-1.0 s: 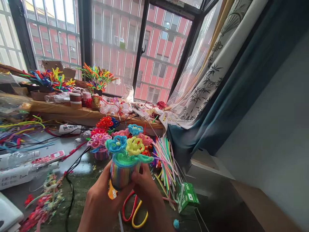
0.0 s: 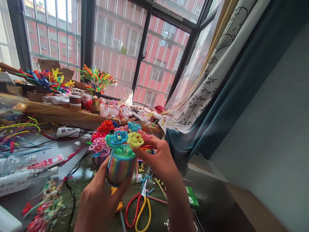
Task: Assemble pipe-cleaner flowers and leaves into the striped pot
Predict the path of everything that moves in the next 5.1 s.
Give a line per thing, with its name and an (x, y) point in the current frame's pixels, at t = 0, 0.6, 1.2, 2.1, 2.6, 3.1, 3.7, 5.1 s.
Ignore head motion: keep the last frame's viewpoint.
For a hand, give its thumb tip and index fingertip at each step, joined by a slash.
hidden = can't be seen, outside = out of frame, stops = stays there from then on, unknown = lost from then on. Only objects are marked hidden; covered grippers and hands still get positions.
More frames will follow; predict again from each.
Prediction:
striped pot with pastel pipe-cleaner flowers: (123, 158) (125, 161) (121, 166) (118, 159) (119, 154) (125, 166) (126, 166) (120, 157)
left hand: (127, 172)/(115, 155) (128, 180)/(120, 162) (122, 187)/(120, 166) (121, 175)/(110, 160) (121, 168)/(107, 155) (125, 187)/(120, 165) (124, 190)/(121, 165) (124, 173)/(111, 159)
right hand: (132, 147)/(131, 147) (148, 141)/(148, 143) (148, 138)/(150, 149) (139, 164)/(139, 171) (140, 165)/(140, 158) (136, 153)/(139, 152) (132, 154)/(139, 160) (118, 176)/(131, 154)

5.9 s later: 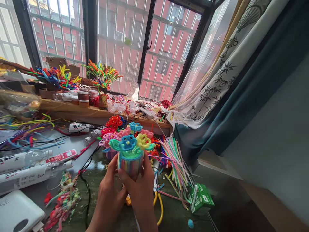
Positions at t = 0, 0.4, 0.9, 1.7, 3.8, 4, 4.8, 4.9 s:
striped pot with pastel pipe-cleaner flowers: (130, 155) (129, 149) (128, 147) (115, 151) (138, 161) (136, 167) stops
left hand: (130, 175)/(120, 155) (129, 168)/(118, 151) (125, 168)/(114, 150) (111, 169)/(93, 156) unknown
right hand: (119, 170)/(134, 151) (116, 168)/(138, 145) (114, 160)/(126, 146) (96, 179)/(115, 153) (130, 185)/(132, 166) (129, 187)/(133, 167) (133, 188)/(136, 168) (133, 187)/(137, 166)

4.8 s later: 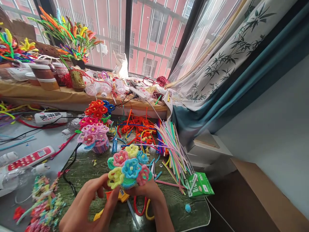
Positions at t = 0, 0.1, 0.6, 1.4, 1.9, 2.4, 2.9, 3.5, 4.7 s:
striped pot with pastel pipe-cleaner flowers: (129, 170) (129, 170) (135, 164) stops
left hand: (115, 187)/(111, 177) (114, 188)/(109, 177) (126, 181)/(121, 171) (131, 180)/(128, 167) (133, 177)/(132, 162) (133, 173)/(133, 156) (133, 177)/(128, 157) (134, 175)/(129, 156) (123, 175)/(120, 160)
right hand: (123, 197)/(127, 168) (123, 197)/(127, 166) (131, 182)/(134, 168) (137, 182)/(137, 163) (144, 167)/(145, 157) (146, 173)/(144, 168) (144, 175)/(142, 168) (140, 171)/(145, 151) (150, 170)/(155, 158)

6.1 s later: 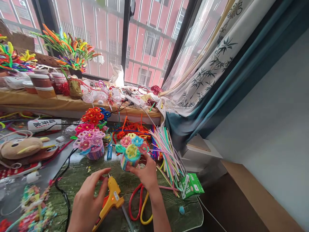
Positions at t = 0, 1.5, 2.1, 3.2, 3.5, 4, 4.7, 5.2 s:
striped pot with pastel pipe-cleaner flowers: (131, 153) (131, 163) (130, 162) (128, 165) stops
left hand: (109, 178)/(110, 172) (127, 173)/(129, 158) (125, 173)/(125, 156) (122, 177)/(124, 156) (124, 176)/(126, 157) (122, 174)/(124, 154) (127, 173)/(124, 156) (124, 171)/(128, 154)
right hand: (126, 166)/(134, 157) (135, 162)/(133, 161) (138, 161)/(135, 157) (136, 173)/(139, 168) (134, 174)/(138, 173) (140, 168)/(140, 170) (138, 157)/(134, 157) (142, 163)/(139, 160)

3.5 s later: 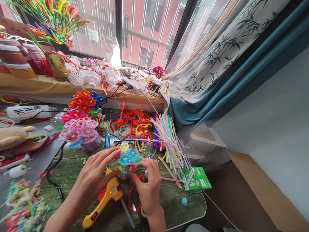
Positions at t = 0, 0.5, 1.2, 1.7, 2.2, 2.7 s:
left hand: (120, 172)/(122, 152) (118, 171)/(119, 148) (123, 169)/(120, 149) (120, 166)/(125, 147) (120, 167)/(123, 146) (134, 164)/(119, 143)
right hand: (132, 170)/(136, 170) (139, 165)/(139, 167) (136, 150)/(132, 151) (141, 158)/(137, 155) (148, 168)/(147, 160) (124, 172)/(136, 158)

